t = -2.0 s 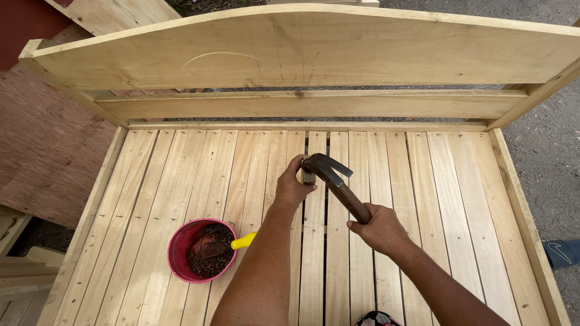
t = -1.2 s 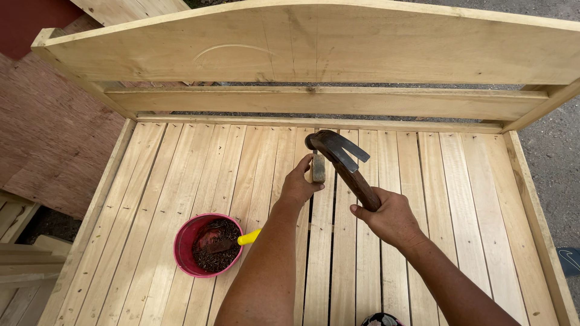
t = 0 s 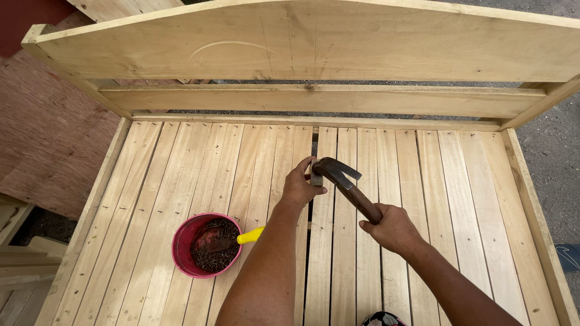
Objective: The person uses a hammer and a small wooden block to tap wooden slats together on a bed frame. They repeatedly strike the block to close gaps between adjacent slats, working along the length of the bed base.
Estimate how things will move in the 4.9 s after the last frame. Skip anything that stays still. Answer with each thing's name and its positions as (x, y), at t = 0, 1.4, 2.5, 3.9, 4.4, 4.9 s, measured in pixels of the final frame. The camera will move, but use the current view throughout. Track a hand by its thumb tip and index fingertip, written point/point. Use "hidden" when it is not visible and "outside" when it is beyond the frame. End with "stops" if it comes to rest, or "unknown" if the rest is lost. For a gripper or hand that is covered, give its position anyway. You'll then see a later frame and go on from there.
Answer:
claw hammer with wooden handle: (347, 187) (353, 200) (351, 197) (359, 239) (353, 245) (347, 235)
right hand: (358, 224)/(366, 225) (360, 234)/(372, 242) (354, 229)/(365, 235) (361, 259)/(370, 265) (368, 275)/(373, 276) (363, 268)/(370, 268)

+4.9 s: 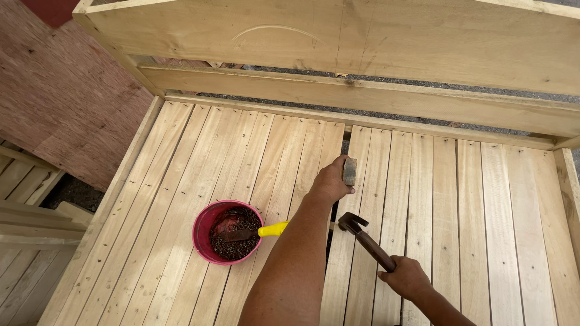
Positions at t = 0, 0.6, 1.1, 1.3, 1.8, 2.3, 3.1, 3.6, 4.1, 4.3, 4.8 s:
claw hammer with wooden handle: (365, 240) (375, 234) (370, 227) (370, 225) (365, 214) (368, 215) (358, 171) (350, 182) (349, 188) (351, 181) (355, 176)
small wooden wedge block: (350, 171) (350, 172) (344, 187) (347, 189) (309, 166) (307, 173) (312, 154) (312, 162) (316, 158) (320, 167) (322, 167)
left hand: (354, 194)/(345, 157) (356, 186)/(344, 164) (349, 211)/(351, 187) (353, 214)/(357, 191) (309, 184)/(315, 161) (305, 193)/(308, 168) (325, 168)/(310, 138) (327, 175)/(314, 145) (335, 174)/(320, 148) (334, 176)/(324, 155) (337, 182)/(324, 154)
right hand: (379, 276)/(386, 276) (365, 262)/(378, 269) (358, 249)/(370, 258) (355, 246)/(366, 254) (352, 237)/(363, 245) (356, 240)/(367, 247) (351, 212)/(364, 217) (360, 221)/(372, 226) (359, 225)/(369, 227) (358, 219)/(368, 223) (359, 216)/(368, 218)

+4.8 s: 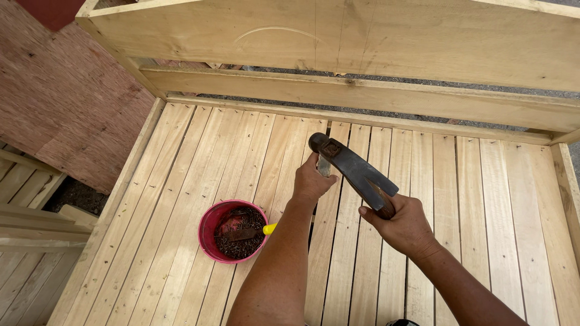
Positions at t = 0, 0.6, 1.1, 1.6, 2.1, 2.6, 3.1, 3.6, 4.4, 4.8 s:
claw hammer with wooden handle: (357, 174) (357, 188) (360, 190) (360, 201) (375, 226) (365, 228) (358, 242) (352, 229) (362, 225) (356, 226)
small wooden wedge block: (324, 166) (322, 167) (324, 167) (323, 168) (329, 156) (332, 152) (332, 153) (330, 154) (326, 173) (332, 177)
left hand: (338, 179)/(325, 153) (338, 183)/(321, 149) (338, 184)/(322, 147) (337, 185)/(322, 148) (338, 157)/(320, 151) (338, 154)/(325, 151) (338, 156)/(324, 153) (341, 159)/(324, 151) (332, 195)/(331, 169) (340, 194)/(339, 175)
right hand: (361, 213)/(371, 215) (364, 223)/(376, 227) (368, 221)/(378, 228) (367, 233)/(379, 241) (378, 253)/(395, 264) (366, 256)/(377, 261) (364, 262)/(372, 266) (363, 263)/(370, 263) (355, 250)/(366, 252) (347, 246)/(360, 249)

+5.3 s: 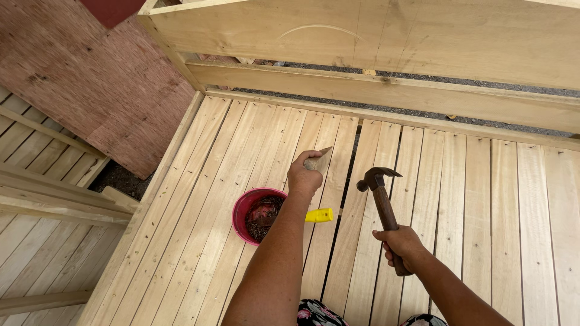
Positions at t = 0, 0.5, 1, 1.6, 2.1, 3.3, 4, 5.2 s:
claw hammer with wooden handle: (385, 212) (382, 185) (365, 165) (361, 164) (358, 174) (361, 164) (358, 185) (371, 197)
small wooden wedge block: (319, 161) (322, 142) (326, 142) (326, 153) (326, 159) stops
left hand: (313, 180)/(321, 157) (329, 153)/(318, 128) (343, 154)/(326, 127) (340, 166)/(326, 135) (342, 168)/(329, 139) (340, 174)/(327, 142) (341, 179)/(330, 141) (333, 181)/(327, 145)
right hand: (374, 234)/(385, 239) (375, 217)/(384, 222) (369, 203)/(381, 210) (368, 205)/(381, 211) (369, 210)/(381, 214) (369, 203)/(381, 210) (372, 216)/(381, 217) (377, 227)/(387, 233)

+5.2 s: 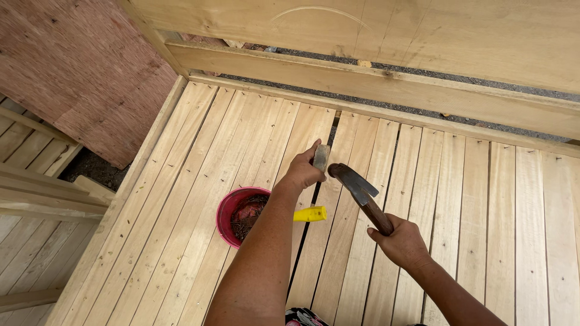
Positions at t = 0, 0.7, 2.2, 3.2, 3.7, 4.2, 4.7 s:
claw hammer with wooden handle: (363, 198) (321, 250) (376, 203) (370, 224) (349, 232) (346, 231) (382, 239)
small wooden wedge block: (322, 158) (321, 154) (323, 153) (325, 152) (326, 151) (324, 143) (319, 170)
yellow-handled scraper: (301, 215) (301, 249) (304, 257) stops
left hand: (325, 180)/(319, 141) (327, 150)/(319, 140) (319, 142)/(318, 146) (322, 142)/(322, 143) (323, 141)/(322, 142) (334, 149)/(319, 136) (322, 182)/(321, 153)
right hand: (369, 230)/(379, 236) (338, 283)/(346, 284) (366, 236)/(374, 235) (355, 247)/(364, 253) (358, 256)/(363, 256) (359, 265)/(365, 263) (372, 262)/(381, 267)

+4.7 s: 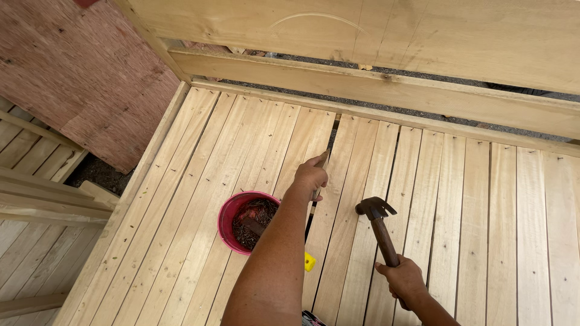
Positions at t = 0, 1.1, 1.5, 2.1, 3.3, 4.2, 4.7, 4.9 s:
claw hammer with wooden handle: (384, 241) (403, 244) (402, 241) (403, 243) (399, 183) (402, 186) stops
small wooden wedge block: (320, 172) (315, 173) (332, 172) (343, 185) (362, 175) (367, 177) stops
left hand: (323, 185)/(322, 155) (314, 184)/(311, 175) (328, 171)/(325, 167) (332, 184)/(329, 180) (340, 140)/(368, 148) (344, 141)/(375, 150) (345, 144)/(376, 151) (349, 144)/(376, 151)
right hand: (375, 264)/(384, 268) (400, 273)/(410, 274) (398, 270)/(409, 272) (397, 271)/(407, 274) (407, 230)/(417, 231) (407, 231)/(420, 234) (403, 234)/(418, 243) (401, 234)/(415, 243)

